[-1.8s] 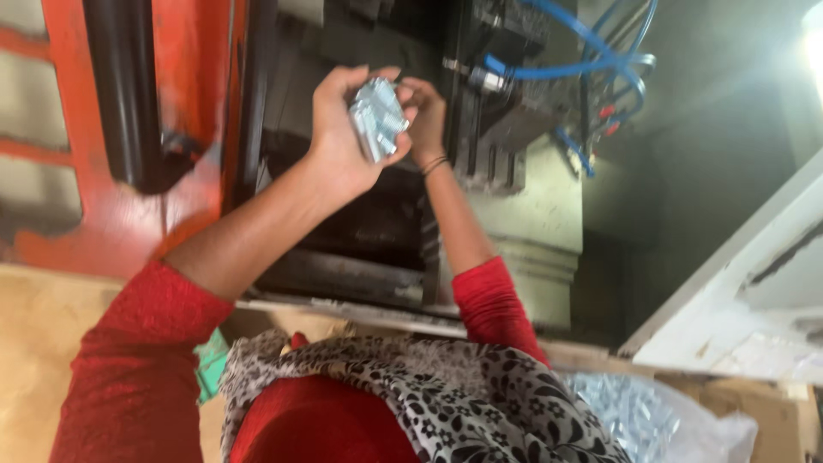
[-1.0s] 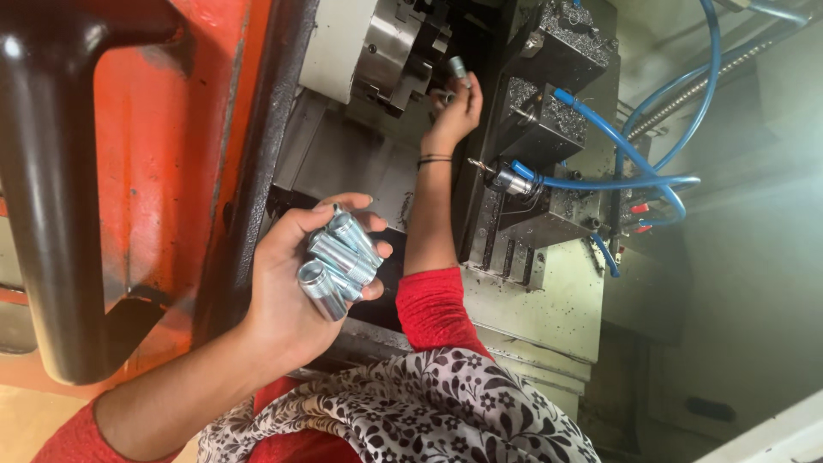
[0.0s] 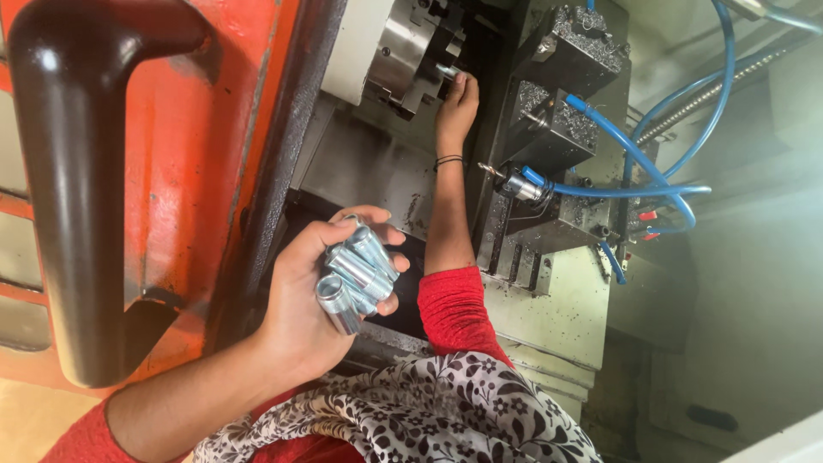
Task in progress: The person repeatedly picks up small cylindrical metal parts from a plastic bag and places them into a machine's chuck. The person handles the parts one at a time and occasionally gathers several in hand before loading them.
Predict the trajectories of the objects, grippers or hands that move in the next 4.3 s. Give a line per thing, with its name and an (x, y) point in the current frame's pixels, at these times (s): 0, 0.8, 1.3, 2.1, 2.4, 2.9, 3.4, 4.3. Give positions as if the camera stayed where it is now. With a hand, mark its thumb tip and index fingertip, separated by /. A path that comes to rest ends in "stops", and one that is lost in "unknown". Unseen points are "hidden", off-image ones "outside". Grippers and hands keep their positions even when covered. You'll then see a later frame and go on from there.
bunch of silver metal sleeves: (356, 274) (383, 293) (435, 423) outside outside outside outside outside
silver metal sleeve: hidden hidden (623, 427) outside outside outside outside outside
left hand: (342, 227)/(378, 221) (375, 244)/(404, 235) (443, 386)/(460, 383) outside outside outside outside outside
right hand: (461, 74)/(454, 78) (448, 144)/(473, 120) outside outside outside outside outside outside

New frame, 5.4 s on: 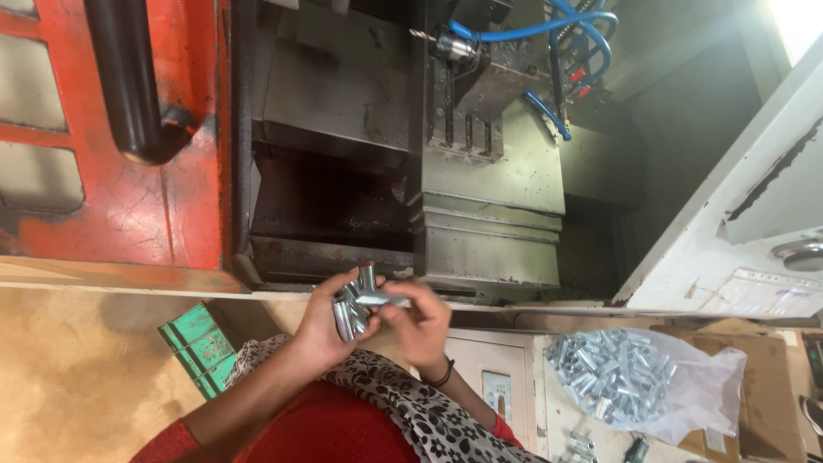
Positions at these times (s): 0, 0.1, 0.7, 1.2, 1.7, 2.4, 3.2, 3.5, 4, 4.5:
bunch of silver metal sleeves: (352, 309) (355, 283) (412, 122) (385, 98) (381, 97) (384, 107) (383, 111) (389, 114) (358, 171) (467, 345)
silver metal sleeve: hidden hidden outside outside outside hidden hidden hidden (519, 220) (564, 347)
silver metal sleeve: (383, 300) (422, 267) (437, 164) outside outside outside outside outside hidden hidden
left hand: (353, 269)/(371, 272) (360, 248)/(380, 256) (403, 75)/(431, 89) (372, 55)/(409, 64) (371, 49)/(406, 62) (373, 60)/(408, 74) (374, 62)/(410, 78) (378, 70)/(410, 78) (354, 135)/(382, 144) (471, 314)/(489, 322)
right hand: (387, 305)/(387, 287) (429, 275)/(427, 259) (451, 173)/(443, 161) (399, 0)/outside outside outside outside outside (534, 218)/(529, 211) (704, 230)/(764, 213)

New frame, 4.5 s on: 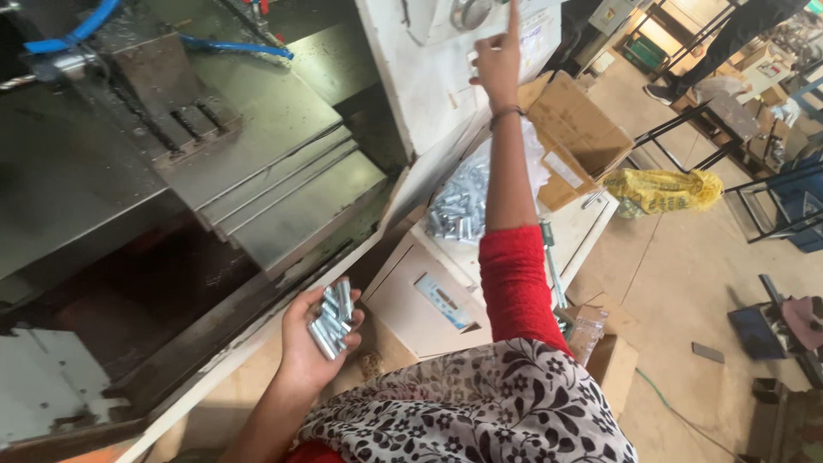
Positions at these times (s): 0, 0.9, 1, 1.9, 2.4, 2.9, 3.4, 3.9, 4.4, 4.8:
bunch of silver metal sleeves: (332, 319) (446, 327) (447, 335) (446, 331) (376, 359) (215, 462) outside outside outside outside
silver metal sleeve: (410, 259) (555, 322) (546, 317) hidden hidden hidden hidden hidden hidden hidden
silver metal sleeve: hidden hidden hidden hidden (403, 317) (209, 403) (155, 427) (189, 391) (54, 200) outside
left hand: (316, 290)/(340, 282) (446, 298)/(463, 300) (446, 303)/(463, 305) (434, 300)/(459, 295) (351, 325)/(388, 302) (155, 459)/(195, 394) outside/(132, 438) (110, 444)/(148, 412) outside outside
right hand: (479, 51)/outside (542, 322)/(551, 313) (554, 316)/(559, 310) (521, 295)/(533, 283) (409, 333)/(405, 298) (207, 427)/(197, 392) (154, 447)/(146, 430) (193, 386)/(190, 371) (76, 211)/(59, 188) outside

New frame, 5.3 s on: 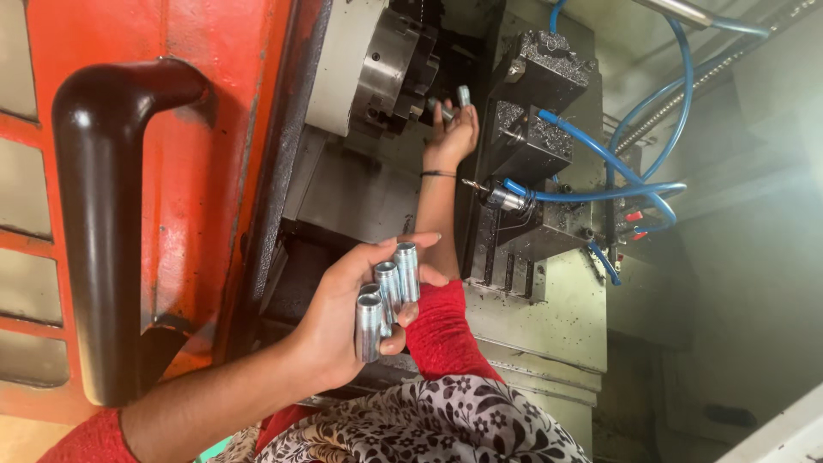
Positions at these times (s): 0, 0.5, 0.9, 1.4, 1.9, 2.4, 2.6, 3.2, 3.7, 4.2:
bunch of silver metal sleeves: (387, 296) (388, 305) (392, 307) (389, 314) (397, 314) (391, 340) (397, 388) outside outside outside
silver metal sleeve: (438, 109) hidden hidden hidden hidden (446, 323) outside (800, 457) outside outside
silver metal sleeve: (463, 96) (439, 98) (439, 95) (428, 83) (429, 91) hidden hidden hidden hidden hidden
left hand: (388, 246)/(432, 238) (394, 253)/(436, 248) (400, 256)/(443, 252) (398, 263)/(440, 262) (409, 266)/(446, 264) (389, 293)/(422, 291) (407, 350)/(435, 340) outside outside outside
right hand: (463, 107)/(463, 99) (450, 100)/(453, 89) (451, 102)/(447, 96) (443, 84)/(433, 110) (442, 96)/(431, 103) (455, 300)/(457, 285) (640, 462)/(680, 440) (819, 427)/(809, 421) outside outside

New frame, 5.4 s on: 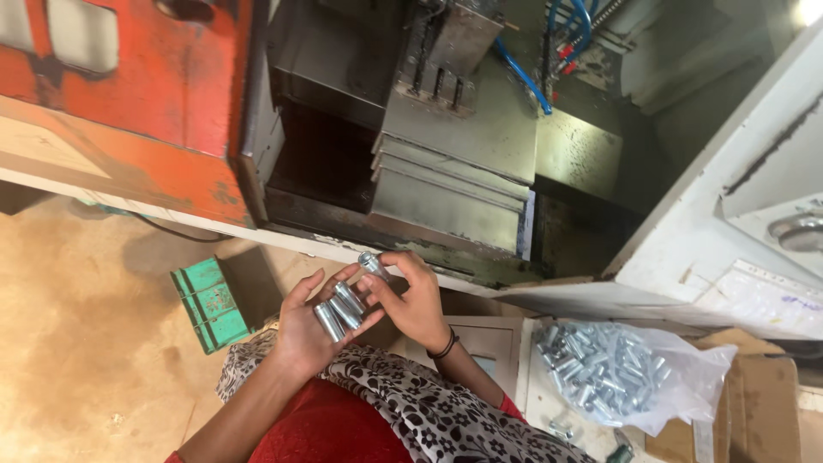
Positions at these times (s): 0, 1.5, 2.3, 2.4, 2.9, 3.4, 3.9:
bunch of silver metal sleeves: (339, 310) (324, 199) (452, 70) (446, 59) (431, 34) (433, 33) (434, 41)
silver metal sleeve: (373, 266) (398, 218) (375, 32) outside outside outside outside
left hand: (322, 273)/(355, 268) (343, 181)/(365, 176) (467, 76)/(477, 64) (459, 70)/(469, 61) (442, 36)/(448, 30) (444, 32)/(448, 28) (442, 44)/(448, 39)
right hand: (370, 281)/(378, 264) (395, 225)/(402, 208) (383, 36)/(384, 28) outside outside outside outside

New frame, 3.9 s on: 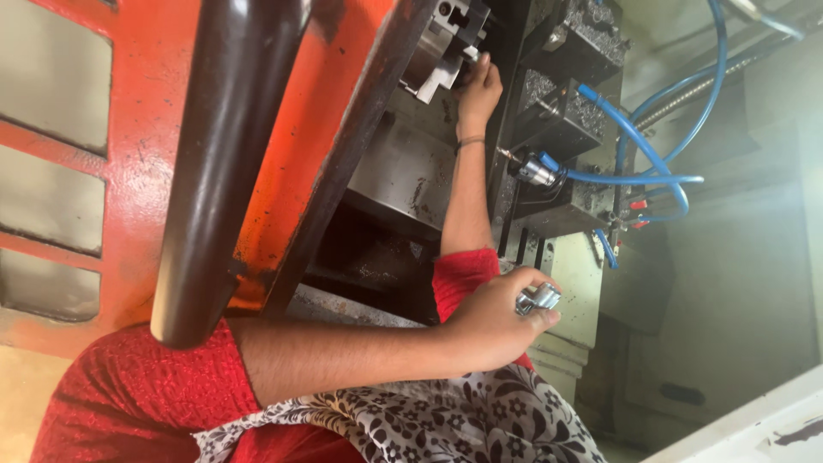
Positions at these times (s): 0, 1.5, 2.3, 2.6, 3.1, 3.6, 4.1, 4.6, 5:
bunch of silver metal sleeves: (538, 300) (483, 381) outside outside outside outside outside outside outside
silver metal sleeve: hidden (619, 396) outside outside outside outside stops
left hand: (554, 318)/(552, 295) (508, 385)/(506, 361) outside outside outside outside outside outside outside
right hand: (484, 59)/(470, 66) (643, 394)/(637, 379) outside outside outside outside outside outside outside

